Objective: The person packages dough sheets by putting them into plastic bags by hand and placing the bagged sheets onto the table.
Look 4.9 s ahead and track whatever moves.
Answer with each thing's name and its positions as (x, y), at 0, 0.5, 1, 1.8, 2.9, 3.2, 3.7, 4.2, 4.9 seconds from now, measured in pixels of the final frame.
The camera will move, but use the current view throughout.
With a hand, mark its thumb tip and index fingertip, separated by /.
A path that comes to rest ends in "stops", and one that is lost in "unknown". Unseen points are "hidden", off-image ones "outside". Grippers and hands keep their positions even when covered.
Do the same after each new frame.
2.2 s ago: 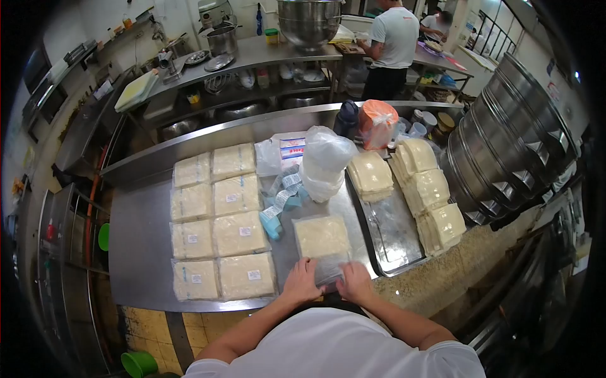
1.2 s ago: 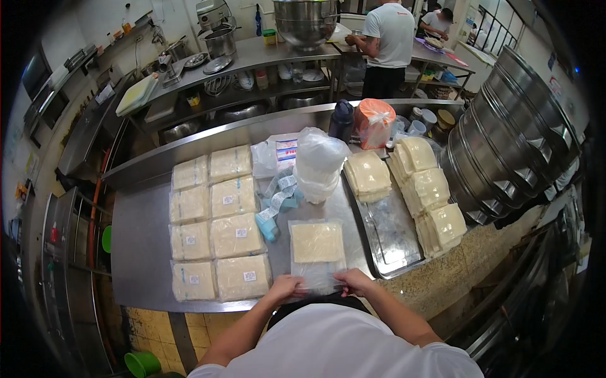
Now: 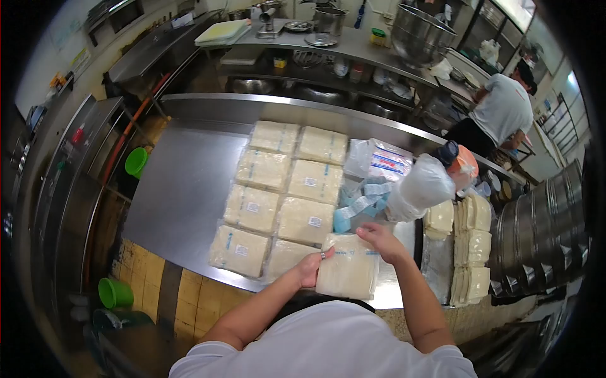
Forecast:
dough sheets in clear plastic bag: (347, 267) (267, 216) (253, 207) stops
clear plastic bag: hidden hidden hidden (438, 176) (405, 260) (402, 273) (414, 276) (395, 267) (413, 231)
stack of square dough sheets: (439, 216) (439, 216) (439, 216) (439, 216) (439, 216) (439, 216) (445, 210) (461, 209) (422, 277)
left hand: (332, 247)/(348, 256) (242, 211)/(244, 213) (229, 200)/(222, 194) (367, 264)/(368, 256) (400, 255)/(397, 248) (398, 264)/(398, 246) (410, 273)/(407, 268) (392, 254)/(387, 255) (415, 242)/(414, 237)
right hand: (358, 231)/(361, 229) (283, 216)/(286, 214) (271, 215)/(278, 211) (447, 160)/(463, 153) (442, 235)/(441, 232) (436, 208)/(451, 201) (439, 204)/(445, 198) (471, 212)/(469, 208) (436, 283)/(430, 265)

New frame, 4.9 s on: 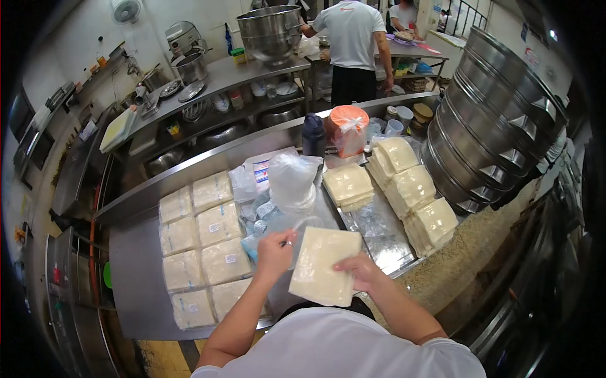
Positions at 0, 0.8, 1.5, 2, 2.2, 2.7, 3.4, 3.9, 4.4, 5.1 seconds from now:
clear plastic bag: (287, 230) (291, 244) (294, 261) (298, 247) (293, 247) (309, 248) (303, 252) (301, 266) (312, 272) (320, 271)
stack of square dough sheets: (325, 266) (322, 255) (316, 259) (321, 252) (315, 261) (320, 250) (316, 248) (307, 263) (308, 270) (316, 270)
left hand: (294, 238)/(294, 233) (294, 271)/(290, 269) (312, 242)/(310, 235) (314, 254)/(316, 252) (314, 247)/(319, 238) (308, 273)/(302, 274) (327, 258)/(322, 255) (343, 270)/(342, 270) (295, 254)/(288, 250) (285, 272)/(287, 278)
right hand: (336, 268)/(325, 251) (324, 256)/(320, 244) (303, 264)/(306, 244) (314, 266)/(314, 253) (301, 270)/(302, 257) (326, 254)/(321, 242) (321, 253)/(317, 246) (318, 265)/(311, 259) (312, 275)/(304, 263) (327, 277)/(315, 268)

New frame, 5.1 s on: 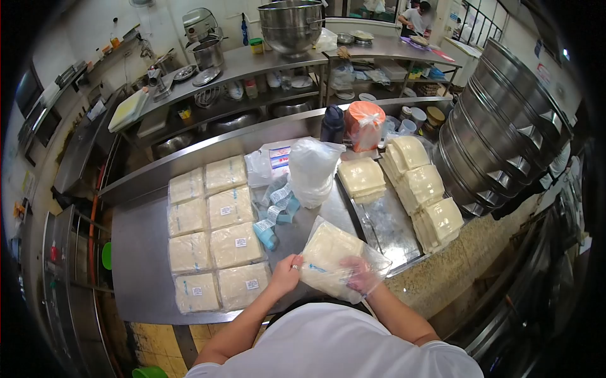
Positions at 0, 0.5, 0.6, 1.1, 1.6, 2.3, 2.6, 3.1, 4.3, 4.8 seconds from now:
clear plastic bag: (334, 258) (323, 260) (325, 260) (321, 245) (320, 240) (313, 257) (312, 253) (277, 262) (200, 291) (194, 292)
stack of square dough sheets: (330, 256) (319, 259) (321, 258) (320, 241) (320, 241) (313, 255) (312, 252) (277, 263) (200, 291) (194, 292)
left hand: (300, 256)/(300, 264) (304, 225)/(310, 233) (303, 230)/(308, 239) (293, 266)/(293, 275) (295, 249)/(294, 246) (320, 288)/(320, 272) (326, 281)/(323, 256) (248, 259)/(269, 255) (176, 295)/(172, 291) (197, 294)/(182, 285)
right hand: (342, 263)/(330, 255) (332, 266)/(322, 252) (338, 260)/(326, 252) (316, 257)/(310, 238) (349, 237)/(346, 231) (338, 262)/(338, 250) (329, 255)/(333, 253) (280, 241)/(285, 231) (208, 298)/(211, 288) (238, 269)/(242, 262)

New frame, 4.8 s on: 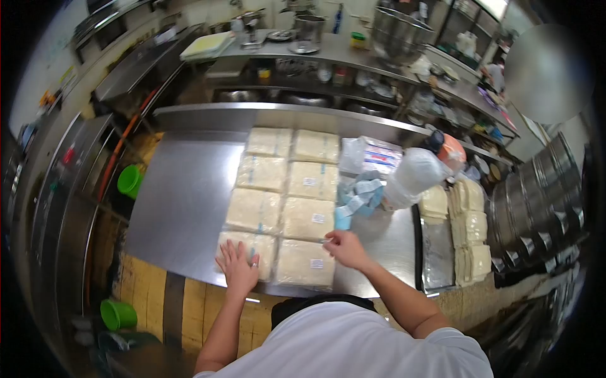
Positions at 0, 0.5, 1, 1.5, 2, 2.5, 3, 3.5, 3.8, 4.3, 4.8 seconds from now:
clear plastic bag: hidden (421, 164) (467, 192) (421, 243) (407, 254) (407, 257) (408, 242) (404, 224) (393, 230) (393, 259) (409, 251)
stack of square dough sheets: (434, 200) (434, 200) (434, 200) (434, 200) (434, 200) (434, 199) (464, 191) (424, 268) (407, 264) (398, 267) (416, 262)
left hand: (257, 257)/(240, 242) (377, 267)/(374, 254) (406, 235)/(405, 227) (417, 249)/(417, 242) (404, 249)/(399, 253) (402, 251)/(395, 258) (404, 237)/(398, 241) (414, 232)/(411, 228) (389, 254)/(391, 247) (385, 283)/(384, 278) (431, 251)/(436, 247)
right hand: (326, 245)/(328, 238) (425, 155)/(432, 162) (498, 178)/(490, 184) (439, 237)/(435, 235) (435, 212)/(434, 193) (434, 204)/(431, 189) (483, 188)/(475, 183) (444, 272)/(432, 255) (419, 270)/(412, 257) (405, 272)/(404, 262) (404, 273)/(408, 259)

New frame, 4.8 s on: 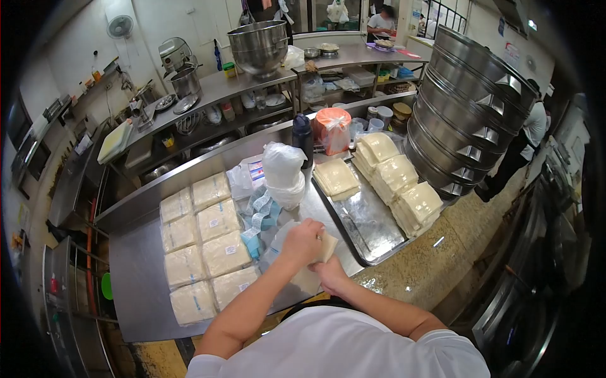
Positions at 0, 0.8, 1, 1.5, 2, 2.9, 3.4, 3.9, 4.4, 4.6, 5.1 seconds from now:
clear plastic bag: (292, 244) (309, 241) (304, 241) (301, 246) (293, 262) (298, 255) (307, 262) (301, 252) (305, 257) stops
stack of square dough sheets: (324, 247) (318, 243) (313, 240) (305, 245) (300, 261) (298, 253) (302, 261) (299, 247) (303, 252) stops
left hand: (318, 233)/(322, 226) (318, 262)/(315, 262) (319, 269)/(316, 271) (328, 277)/(324, 279) (326, 250)/(321, 250) (323, 287)/(319, 287) (280, 271)/(285, 278) (269, 271)/(275, 281) (301, 292)/(295, 284) (298, 267)/(292, 260) (281, 251)/(274, 261)
right hand: (307, 265)/(308, 250) (320, 247)/(315, 239) (315, 243)/(310, 239) (311, 247)/(303, 247) (311, 257)/(305, 260) (302, 251)/(297, 253) (328, 239)/(302, 246) (295, 272)/(293, 246) (337, 278)/(334, 273) (334, 280)/(330, 268) (336, 271)/(343, 279)

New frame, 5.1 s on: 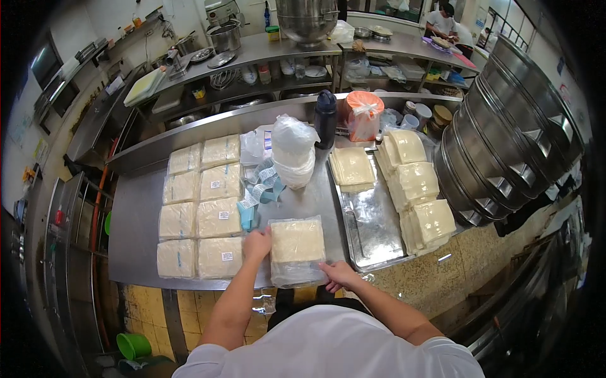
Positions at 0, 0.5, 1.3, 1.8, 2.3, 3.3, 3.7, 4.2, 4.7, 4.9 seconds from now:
clear plastic bag: (296, 246) (295, 244) (258, 239) (224, 198) (219, 180) stops
stack of square dough sheets: (296, 240) (295, 242) (258, 239) (224, 198) (219, 180) stops
clear plastic bag: hidden hidden hidden hidden hidden (281, 101) (309, 201) (297, 214) (284, 220) (279, 219)
left hand: (271, 230)/(262, 238) (312, 276)/(309, 257) (233, 222)/(255, 228) (200, 196)/(216, 192) (202, 190)/(200, 191) (235, 217)/(235, 211) (294, 211)/(304, 214) (278, 212)/(281, 217) (271, 219)/(272, 219) (266, 218)/(268, 218)
right hand: (320, 267)/(325, 277) (322, 246)/(319, 242) (259, 198)/(268, 190) (227, 203)/(232, 199) (229, 178)/(235, 170) (304, 64)/(304, 77) (342, 180)/(335, 187) (338, 161)/(357, 150) (339, 167)/(348, 150) (339, 167)/(344, 150)

